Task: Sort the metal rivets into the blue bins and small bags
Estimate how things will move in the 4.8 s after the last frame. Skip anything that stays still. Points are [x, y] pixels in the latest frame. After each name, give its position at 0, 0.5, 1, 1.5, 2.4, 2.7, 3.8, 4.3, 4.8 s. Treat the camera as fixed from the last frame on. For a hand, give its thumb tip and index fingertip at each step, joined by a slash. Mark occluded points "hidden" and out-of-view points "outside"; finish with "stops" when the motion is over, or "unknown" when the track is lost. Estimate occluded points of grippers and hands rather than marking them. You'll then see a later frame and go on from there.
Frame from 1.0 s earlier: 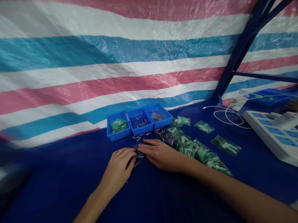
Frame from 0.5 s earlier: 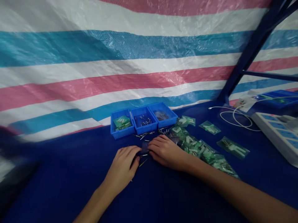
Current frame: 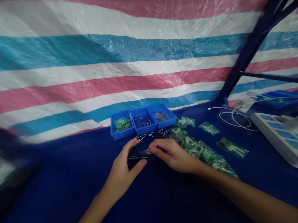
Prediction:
small clear bag of rivets: [145, 152] [143, 159] [142, 160] [141, 160] [143, 159] [145, 168] [147, 166] [147, 159] [146, 158]
left hand: [142, 158]/[139, 141] [142, 161]/[145, 165] [143, 162]/[145, 161] [144, 165]/[142, 145] [143, 163]/[141, 147] [145, 168]/[146, 150] [141, 163]/[145, 152] [141, 159]/[144, 162] [136, 163]/[148, 154]
right hand: [150, 149]/[147, 153] [147, 162]/[148, 169] [148, 163]/[150, 169] [147, 162]/[147, 165] [146, 168]/[150, 172] [146, 170]/[152, 172] [146, 161]/[152, 168] [146, 156]/[143, 152] [146, 153]/[152, 161]

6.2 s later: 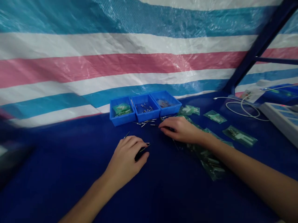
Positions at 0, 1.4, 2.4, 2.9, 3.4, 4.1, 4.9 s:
small clear bag of rivets: hidden hidden [151, 144] [148, 141] [149, 147] [148, 141] [144, 142]
left hand: [146, 151]/[148, 149] [140, 144]/[144, 147] [147, 150]/[149, 144] [143, 147]/[146, 137] [145, 148]/[148, 148] [144, 143]/[147, 146] [145, 149]/[145, 132]
right hand: [162, 130]/[158, 132] [176, 124]/[176, 125] [152, 143]/[155, 146] [149, 144]/[156, 151] [151, 154]/[145, 136] [149, 144]/[146, 146] [149, 142]/[151, 145]

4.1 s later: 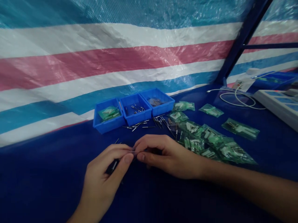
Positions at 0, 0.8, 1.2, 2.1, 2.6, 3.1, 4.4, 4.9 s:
small clear bag of rivets: [134, 152] [128, 157] [131, 155] [135, 160] [130, 148] [130, 155] hidden hidden
left hand: [130, 155]/[134, 160] [133, 162]/[130, 141] [131, 159]/[138, 154] [129, 158]/[133, 155] [120, 153]/[122, 138] [129, 157]/[134, 157] [120, 157]/[127, 158] [121, 158]/[128, 159]
right hand: [135, 157]/[133, 160] [134, 155]/[139, 157] [131, 153]/[139, 161] [133, 150]/[138, 156] [135, 154]/[142, 159] [134, 172]/[129, 155] unknown

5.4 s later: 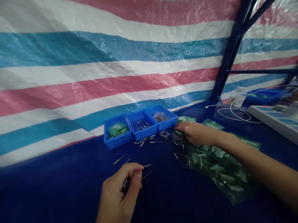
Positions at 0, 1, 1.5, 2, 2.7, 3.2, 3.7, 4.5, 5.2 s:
green bag of metal parts: [181, 130] [150, 180] [157, 175] [150, 166] [152, 161] [149, 166] [153, 165] [121, 127] [119, 131]
left hand: [138, 171]/[144, 173] [147, 173]/[146, 170] [147, 179]/[156, 165] [144, 167]/[148, 165] [138, 170]/[140, 151] [144, 166]/[145, 178] [145, 171]/[150, 166] [122, 132]/[121, 131] [132, 185]/[138, 180]
right hand: [185, 133]/[174, 135] [153, 197]/[144, 176] [152, 161]/[158, 172] [153, 161]/[142, 164] [152, 162]/[161, 173] [153, 175]/[151, 169] [153, 157]/[159, 170] [175, 135]/[172, 138] [171, 142]/[176, 139]

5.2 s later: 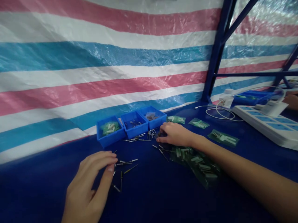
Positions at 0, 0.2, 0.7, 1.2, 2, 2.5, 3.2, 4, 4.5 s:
small clear bag of rivets: [162, 134] [157, 133] [140, 184] [138, 188] [140, 181] [141, 186] [140, 175] [135, 172] [144, 137]
left hand: [110, 170]/[116, 167] [113, 171]/[120, 169] [135, 185]/[131, 198] [130, 181]/[126, 205] [131, 179]/[127, 203] [135, 182]/[128, 209] [128, 172]/[131, 196] [123, 167]/[126, 182] [122, 165]/[127, 167]
right hand: [156, 139]/[162, 136] [154, 136]/[158, 135] [134, 203]/[144, 196] [128, 179]/[139, 186] [128, 181]/[139, 185] [128, 187]/[140, 188] [142, 175]/[121, 161] [139, 179]/[120, 159] [146, 137]/[144, 141]

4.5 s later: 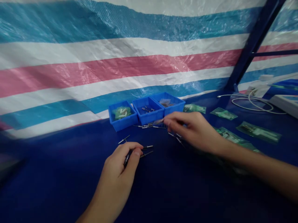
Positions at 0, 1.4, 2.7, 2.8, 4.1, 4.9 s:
small clear bag of rivets: [159, 122] [167, 106] stops
bunch of loose metal rivets: [150, 126] [150, 126] [155, 128] [155, 132] [146, 136] [144, 133]
left hand: [140, 148]/[144, 151] [136, 122]/[133, 122] [152, 132]/[156, 132] [150, 132]/[155, 132] [133, 141]/[147, 135] [139, 133]/[144, 134]
right hand: [167, 120]/[163, 126] [175, 118]/[164, 117] [163, 135]/[157, 134] [161, 135]/[155, 136] [164, 138]/[150, 138] [150, 136]/[138, 131]

